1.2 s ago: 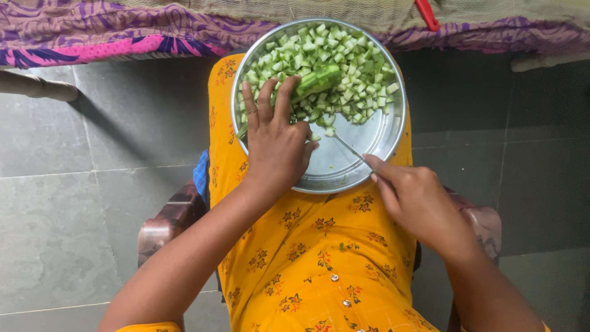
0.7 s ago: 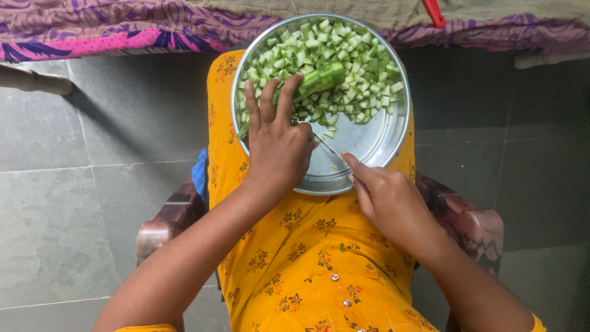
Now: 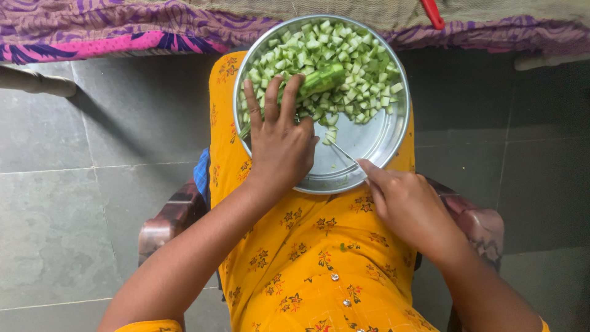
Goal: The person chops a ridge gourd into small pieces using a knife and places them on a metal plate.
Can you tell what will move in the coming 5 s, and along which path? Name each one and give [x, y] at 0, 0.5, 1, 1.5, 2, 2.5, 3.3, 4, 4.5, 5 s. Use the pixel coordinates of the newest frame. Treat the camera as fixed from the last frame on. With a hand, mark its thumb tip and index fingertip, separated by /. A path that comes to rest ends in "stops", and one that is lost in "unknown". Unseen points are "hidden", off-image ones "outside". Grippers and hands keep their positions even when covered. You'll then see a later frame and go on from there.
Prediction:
green-handled knife: [356, 162] [356, 162] [363, 170] [349, 163] [385, 148] [387, 141] [379, 142] [358, 162] [357, 165] [369, 159]
left hand: [314, 141]/[302, 138] [327, 147]/[331, 135] [324, 139]/[329, 132] [314, 118]/[326, 120] [320, 118]/[325, 112] [325, 120]/[320, 123] [326, 122]/[321, 122] [329, 153]/[315, 148] [327, 150]/[314, 147] [327, 155]/[315, 151]
right hand: [370, 185]/[359, 159] [372, 182]/[358, 158] [381, 192]/[366, 168] [366, 181]/[350, 155] [397, 170]/[386, 144] [392, 157]/[385, 132] [385, 159]/[377, 132] [372, 183]/[359, 156] [374, 188]/[358, 160] [384, 181]/[368, 155]

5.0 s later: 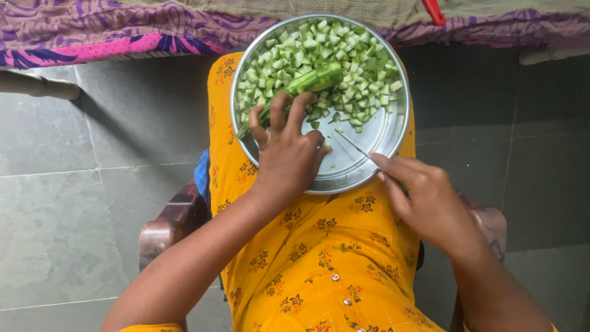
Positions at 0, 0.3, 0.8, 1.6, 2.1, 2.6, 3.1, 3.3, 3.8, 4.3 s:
green-handled knife: [370, 157] [359, 161] [355, 164] [373, 145] [379, 146] [371, 156] [387, 127] [386, 129] [379, 138] [364, 148]
long peeled ridge gourd: [291, 94] [291, 94] [291, 94] [291, 94] [291, 90] [291, 84] [292, 72] [288, 73] [289, 69] [309, 84]
left hand: [327, 153]/[315, 149] [322, 156]/[317, 148] [322, 150]/[313, 150] [307, 119]/[314, 95] [280, 109]/[300, 77] [283, 100]/[293, 66] [286, 88]/[279, 60] [291, 91]/[276, 56] [288, 94]/[274, 52] [295, 111]/[299, 69]
right hand: [385, 179]/[368, 152] [375, 184]/[360, 156] [368, 186]/[354, 161] [388, 171]/[377, 145] [388, 160]/[379, 140] [384, 169]/[371, 148] [396, 145]/[391, 121] [397, 147]/[392, 123] [392, 156]/[381, 143] [382, 158]/[366, 138]

